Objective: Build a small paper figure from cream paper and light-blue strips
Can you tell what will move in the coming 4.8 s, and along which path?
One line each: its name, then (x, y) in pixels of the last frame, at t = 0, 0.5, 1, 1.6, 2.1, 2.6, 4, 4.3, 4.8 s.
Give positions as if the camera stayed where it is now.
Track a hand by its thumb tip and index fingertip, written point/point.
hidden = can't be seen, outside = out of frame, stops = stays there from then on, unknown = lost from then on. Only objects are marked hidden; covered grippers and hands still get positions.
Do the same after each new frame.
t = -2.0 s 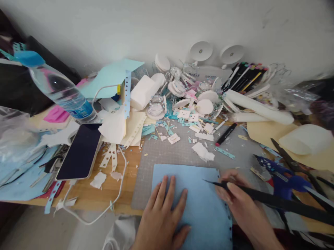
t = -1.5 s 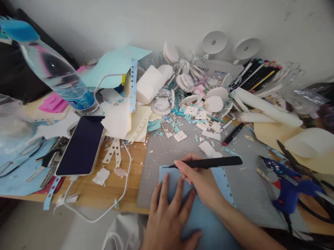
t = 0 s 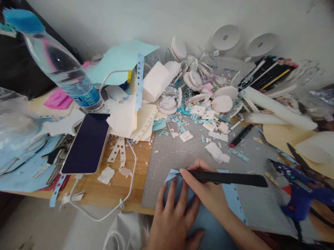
black utility knife: (223, 178) (229, 173) (230, 177) (217, 174) (226, 177) (250, 179) (318, 237) (248, 231) (233, 231)
left hand: (205, 232)/(200, 193) (167, 192)/(178, 180) (166, 181)/(173, 168) (165, 180)/(171, 168) (166, 181)/(172, 168) (165, 179)/(171, 167) (165, 176)/(171, 166) (182, 177)/(186, 161) (188, 161)/(183, 164)
right hand: (182, 169)/(191, 178) (194, 163)/(201, 175) (193, 165)/(201, 177) (178, 167)/(186, 175) (186, 171)/(195, 178) (207, 172)/(216, 181) (269, 199)/(283, 203) (226, 207)/(224, 198) (221, 208)/(213, 205)

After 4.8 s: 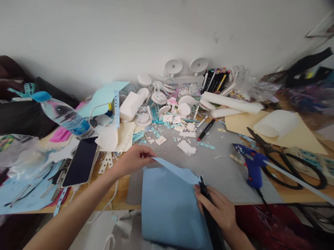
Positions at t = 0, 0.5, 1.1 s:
wide tapered light-blue paper strip: (176, 170) (183, 167) (192, 163)

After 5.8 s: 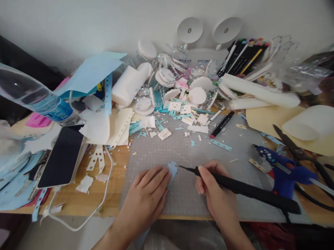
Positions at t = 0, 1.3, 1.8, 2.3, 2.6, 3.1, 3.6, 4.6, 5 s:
black utility knife: hidden (217, 188) (242, 194) (237, 195) (225, 193) (222, 196) (224, 199) (248, 213) (226, 182)
left hand: (166, 188)/(174, 174) (167, 189)/(171, 177) (162, 169)/(172, 161) (171, 173)/(179, 165) (171, 173)/(179, 165) (171, 174)/(178, 165) (171, 174)/(179, 165) (171, 176)/(178, 166) (171, 174)/(177, 169)

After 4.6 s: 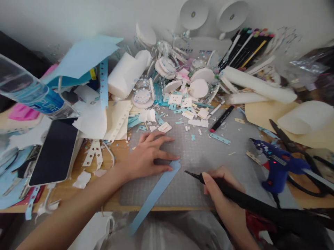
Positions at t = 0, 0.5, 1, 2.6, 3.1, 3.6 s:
black utility knife: (248, 203) (224, 174) (239, 170) stops
wide tapered light-blue paper strip: (155, 195) (155, 195) (178, 198) (189, 194) (176, 200) (111, 161)
left hand: (171, 170)/(178, 160) (172, 168)/(178, 163) (171, 160)/(171, 162) unknown
right hand: (204, 173)/(210, 188) (223, 159)/(214, 146) (241, 200)/(234, 182) (197, 205)/(199, 221) (181, 210)/(183, 223) unknown

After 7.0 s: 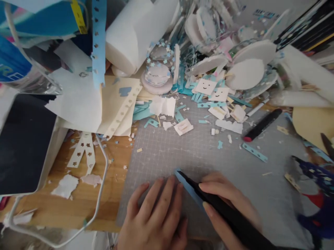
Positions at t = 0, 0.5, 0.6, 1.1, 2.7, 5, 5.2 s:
black utility knife: (224, 210) (220, 211) (220, 212) (217, 215) outside outside outside
wide tapered light-blue paper strip: (193, 194) (193, 194) (193, 194) (193, 194) (193, 194) (197, 229) outside
left hand: (185, 212)/(183, 188) (181, 203)/(177, 178) (182, 202)/(176, 177) (182, 202)/(176, 175) (179, 204)/(178, 174) (198, 229)/(194, 209) outside
right hand: (208, 202)/(201, 191) (206, 201)/(196, 190) (204, 202)/(195, 192) (203, 205)/(192, 194) (212, 231)/(205, 219) unknown

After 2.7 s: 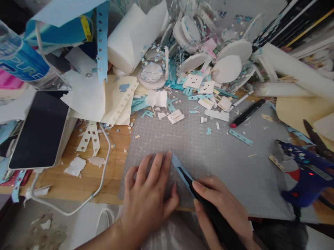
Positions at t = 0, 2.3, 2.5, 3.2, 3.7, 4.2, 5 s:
black utility knife: (211, 212) (276, 205) stops
wide tapered light-blue paper strip: (182, 172) (187, 199) (195, 218) (200, 237) (223, 215) (172, 190) (163, 169)
thin light-blue paper strip: hidden hidden hidden outside outside (147, 248) (184, 204)
left hand: (171, 180)/(170, 156) (182, 186)/(179, 172) (205, 235)/(190, 191) outside/(166, 193) outside/(161, 216) (146, 225)/(132, 203) (174, 185)/(162, 163)

